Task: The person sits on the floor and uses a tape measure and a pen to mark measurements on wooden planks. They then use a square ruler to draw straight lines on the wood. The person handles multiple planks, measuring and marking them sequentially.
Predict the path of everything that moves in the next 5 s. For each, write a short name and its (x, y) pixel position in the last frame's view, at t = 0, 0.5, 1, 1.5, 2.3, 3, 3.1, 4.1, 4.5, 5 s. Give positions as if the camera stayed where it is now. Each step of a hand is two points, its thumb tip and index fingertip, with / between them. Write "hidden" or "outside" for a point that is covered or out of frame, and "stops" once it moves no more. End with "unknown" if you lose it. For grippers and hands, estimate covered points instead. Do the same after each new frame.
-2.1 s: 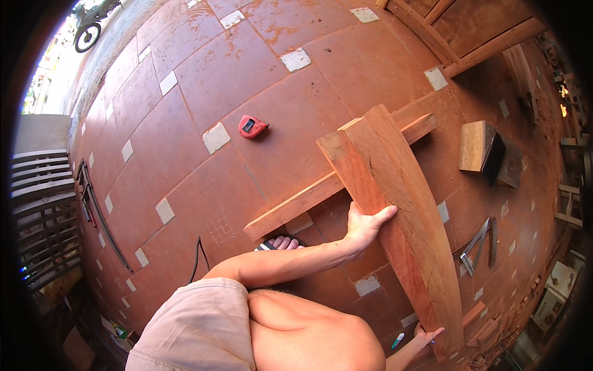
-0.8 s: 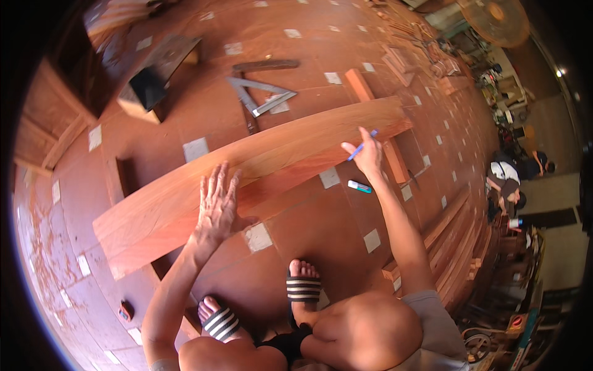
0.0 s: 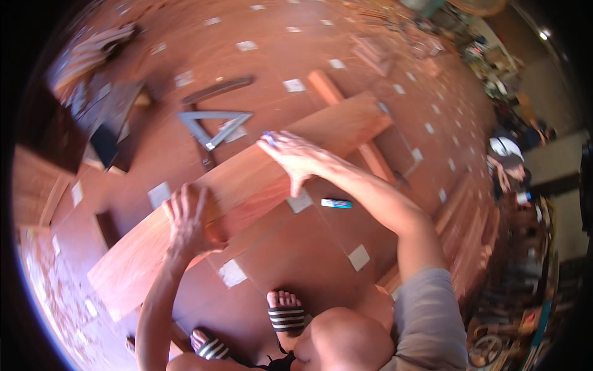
bunch of reddish wooden planks: (248, 184) (202, 212) stops
dark L-shaped try square: (187, 102) (187, 102) (187, 102) (185, 80) hidden (90, 275) (91, 275) (93, 271) (87, 285) (93, 272)
silver triangle square: (214, 127) (207, 127) (235, 118) stops
blue ballpoint pen: (270, 140) (235, 130) (252, 123) (199, 111) (93, 224) (112, 233) stops
left hand: (220, 245)/(204, 187) (236, 328)/(225, 300) (196, 350)/(181, 335) (182, 328)/(166, 307) (114, 274)/(121, 262) (143, 335)/(159, 337) (143, 334)/(159, 336) (125, 311)/(137, 314) stops
right hand: (298, 192)/(265, 139) (233, 142)/(228, 130) (244, 122)/(245, 123) (196, 115)/(204, 119) (75, 225)/(90, 206) (112, 246)/(104, 229) stops

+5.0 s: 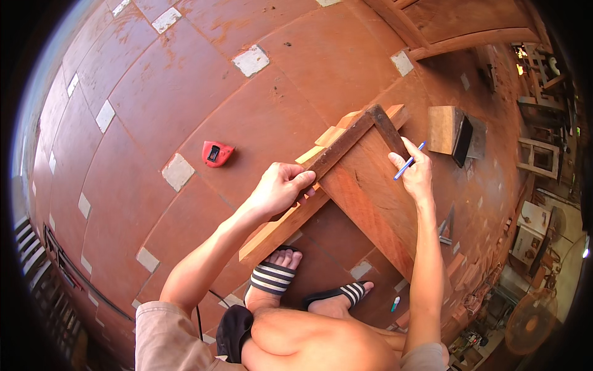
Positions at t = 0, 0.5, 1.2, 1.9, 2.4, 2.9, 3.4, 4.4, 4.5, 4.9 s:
dark L-shaped try square: (365, 121) (366, 121) (367, 121) (361, 127) (356, 132) (362, 126) (363, 119) (376, 138) stops
blue ballpoint pen: (410, 161) (439, 150) (425, 138) (380, 97) (367, 101) (378, 89) (407, 149) (416, 168) stops
left hand: (314, 173)/(311, 190) (314, 173)/(311, 190) (314, 173)/(308, 192) (313, 174)/(309, 192) (313, 174)/(309, 192) (313, 173)/(309, 192) (311, 172)/(308, 189) (329, 191)/(324, 206) stops
right hand: (389, 155)/(399, 137) (430, 132)/(425, 116) (406, 124)/(400, 133) (358, 103)/(365, 107) (352, 112)/(360, 114) (363, 100)/(370, 99) (385, 153)/(396, 132) (397, 169)/(406, 151) stops

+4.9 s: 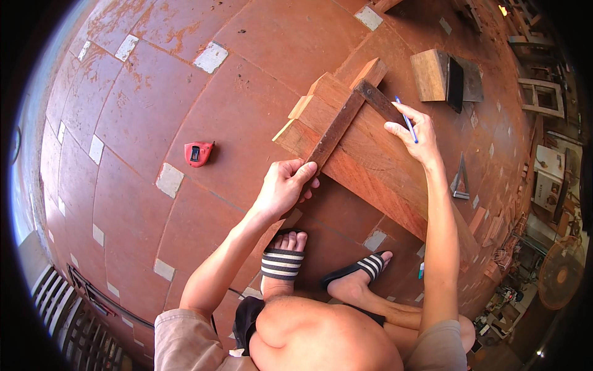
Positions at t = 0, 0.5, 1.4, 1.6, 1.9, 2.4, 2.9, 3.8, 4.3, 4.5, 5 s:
dark L-shaped try square: (357, 98) (356, 99) (333, 137) (335, 134) (348, 111) (355, 100) (349, 92) (347, 89) (346, 90) (331, 114) (354, 78)
blue ballpoint pen: (408, 121) (417, 115) (328, 103) (331, 98) (346, 78) (385, 66) (404, 116) (403, 114) (414, 102) (355, 94) (307, 102)
left hand: (315, 164)/(313, 182) (315, 164)/(314, 182) (315, 164)/(313, 182) (314, 162)/(314, 183) (315, 164)/(314, 182) (315, 164)/(314, 184) (305, 157)/(304, 179) stops
right hand: (385, 126)/(392, 105) (398, 103)/(395, 89) (320, 119)/(329, 115) (323, 114)/(330, 109) (340, 93)/(344, 90) (366, 75)/(368, 70) (383, 121)/(390, 101) (381, 118)/(389, 100) (396, 93)/(392, 82) (335, 101)/(335, 105) (298, 118)/(308, 114)

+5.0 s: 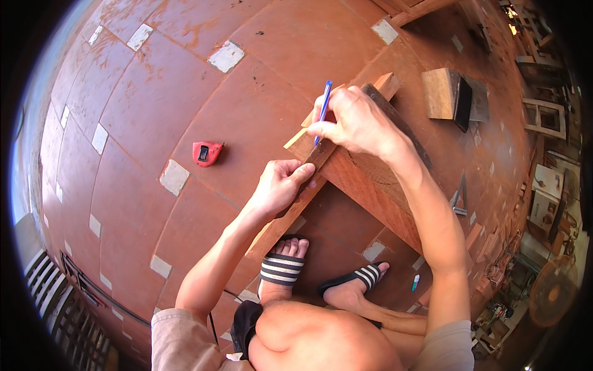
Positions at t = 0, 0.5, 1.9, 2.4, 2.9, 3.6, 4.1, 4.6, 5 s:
dark L-shaped try square: (369, 92) (350, 115) (443, 155) (411, 158) (408, 157) (412, 159) (401, 151) stops
blue ballpoint pen: (322, 112) (348, 80) (399, 258) (363, 243) (363, 241) (366, 242) (405, 271) (426, 201) (426, 194)
left hand: (313, 164)/(309, 185) (310, 168)/(305, 185) (414, 153)/(413, 128) (389, 136)/(390, 117) (391, 135)/(386, 118) (396, 141)/(387, 123) (394, 139)/(388, 121) (392, 136)/(389, 125) (391, 135)/(388, 123)
right hand: (313, 128)/(322, 125) (343, 94)/(349, 89) (403, 252)/(386, 243) (369, 229)/(358, 224) (367, 228)/(366, 221) (369, 230)/(368, 224) (411, 258)/(410, 246) (431, 193)/(426, 187) (430, 188)/(426, 182)

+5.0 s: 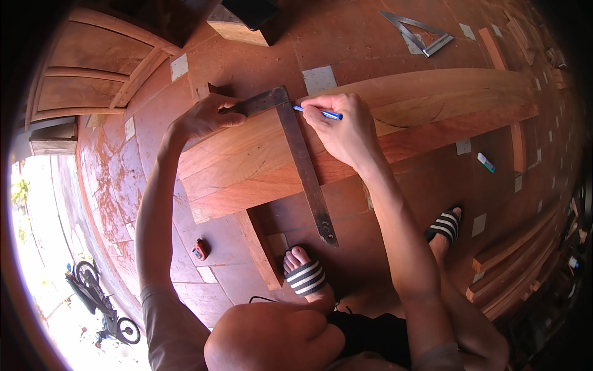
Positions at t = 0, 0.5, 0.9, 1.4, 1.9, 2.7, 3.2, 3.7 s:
dark L-shaped try square: (283, 105) (283, 105) (283, 104) (296, 98) (300, 96) (295, 95) (295, 95) (300, 97)
blue ballpoint pen: (318, 112) (320, 129) (336, 177) (396, 186) (402, 190) (403, 192) (400, 156) (341, 102)
left hand: (242, 120)/(243, 109) (242, 120)/(243, 107) (243, 120)/(243, 107) (254, 114)/(250, 101) (262, 107)/(254, 102) (257, 110)/(255, 99) (256, 109)/(252, 97) (261, 111)/(253, 98)
right hand: (304, 107)/(305, 103) (306, 126)/(309, 122) (322, 171)/(324, 162) (383, 171)/(381, 176) (392, 175)/(387, 181) (393, 178)/(390, 183) (388, 142)/(383, 145) (329, 95)/(329, 95)

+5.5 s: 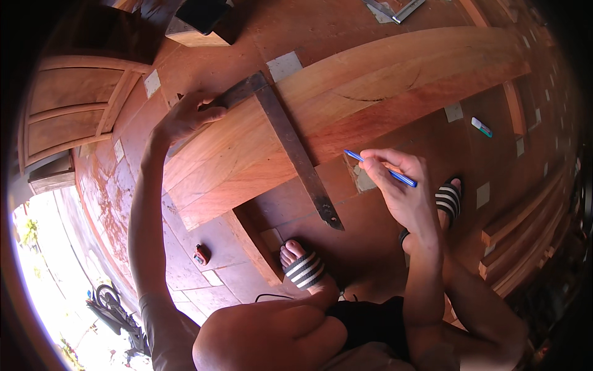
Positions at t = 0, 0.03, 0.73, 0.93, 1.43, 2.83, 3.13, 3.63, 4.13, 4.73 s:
dark L-shaped try square: (263, 90) (263, 90) (264, 87) (264, 87) (246, 98) (256, 95) (250, 97) (308, 46) (367, 43) (368, 42)
blue ballpoint pen: (381, 169) (381, 169) (316, 118) (313, 115) (381, 156) (292, 118) (299, 131) (475, 180) (430, 149) (433, 137)
left hand: (227, 113)/(222, 104) (227, 112)/(221, 103) (226, 111)/(222, 101) (227, 111)/(223, 101) (213, 121)/(213, 113) (217, 116)/(214, 106) (216, 119)/(216, 110) (261, 62)/(255, 65) (332, 51)/(319, 47) (334, 52)/(319, 50)
right hand: (367, 158)/(364, 159) (367, 157)/(364, 157) (296, 112)/(300, 108) (294, 110)/(299, 107) (366, 147)/(363, 145) (274, 118)/(280, 112) (284, 132)/(290, 127) (462, 183)/(455, 180) (421, 142)/(411, 146) (420, 130)/(414, 126)

